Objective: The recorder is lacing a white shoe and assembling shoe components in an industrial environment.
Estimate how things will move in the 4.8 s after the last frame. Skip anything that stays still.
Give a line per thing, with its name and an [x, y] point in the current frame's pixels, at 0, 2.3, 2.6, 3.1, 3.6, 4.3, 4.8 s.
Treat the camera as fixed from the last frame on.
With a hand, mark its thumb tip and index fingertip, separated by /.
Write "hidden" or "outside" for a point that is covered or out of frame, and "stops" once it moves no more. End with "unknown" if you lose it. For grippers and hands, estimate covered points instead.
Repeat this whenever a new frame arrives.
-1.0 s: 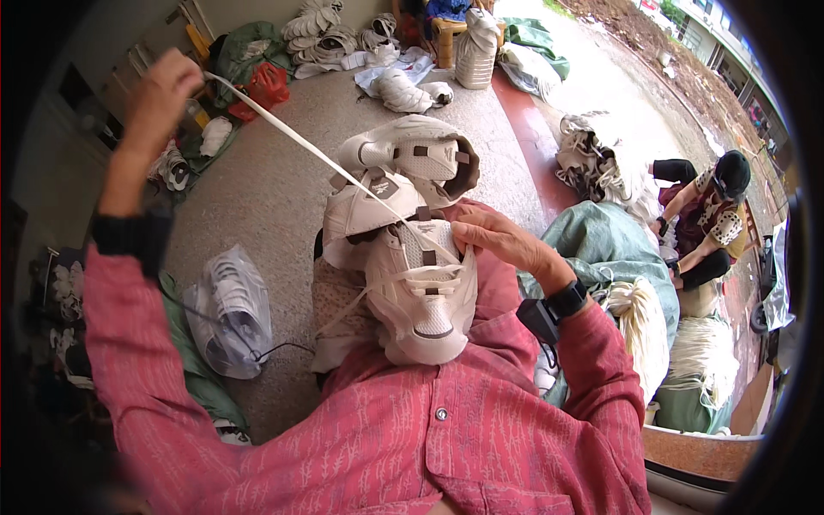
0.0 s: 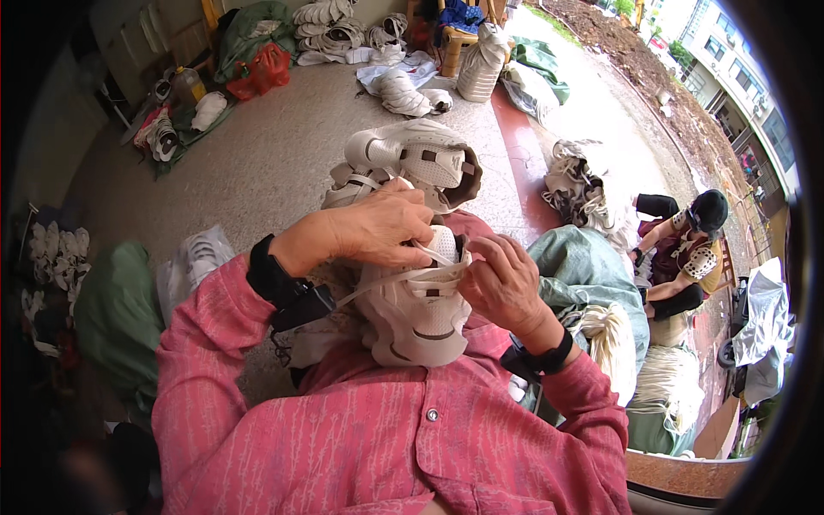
white shoe upper: [418, 303] [411, 298] [414, 298] [411, 298] [405, 303] stops
white flat shoelace: [418, 268] [296, 183] [303, 172] [286, 218] [351, 287] [274, 265] [262, 276]
left hand: [422, 266]/[410, 248] [117, 81]/[159, 53] [121, 54]/[168, 30] [116, 136]/[136, 115] [118, 226]/[130, 214] [163, 266]/[173, 284] [121, 278]/[125, 271]
right hand: [469, 278]/[474, 272] [512, 251]/[511, 242] [453, 280]/[453, 272] [434, 285]/[436, 276] [409, 274]/[418, 267] [398, 267]/[415, 259] [398, 274]/[417, 264]

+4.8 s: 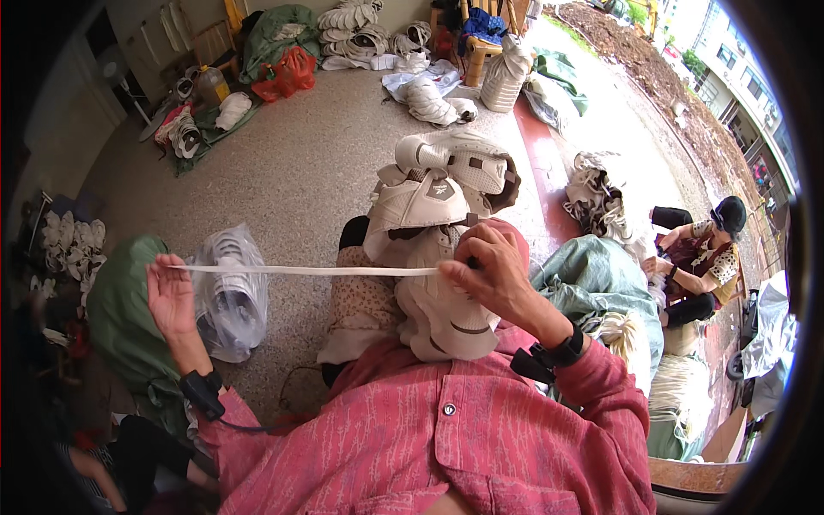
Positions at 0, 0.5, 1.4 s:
white flat shoelace: [309, 270] [440, 270] [441, 269]
left hand: [149, 268]/[154, 261] [430, 266]/[436, 259] [444, 264]/[435, 267]
right hand: [446, 271]/[463, 263] [465, 277]/[465, 276] [452, 285]/[462, 278]

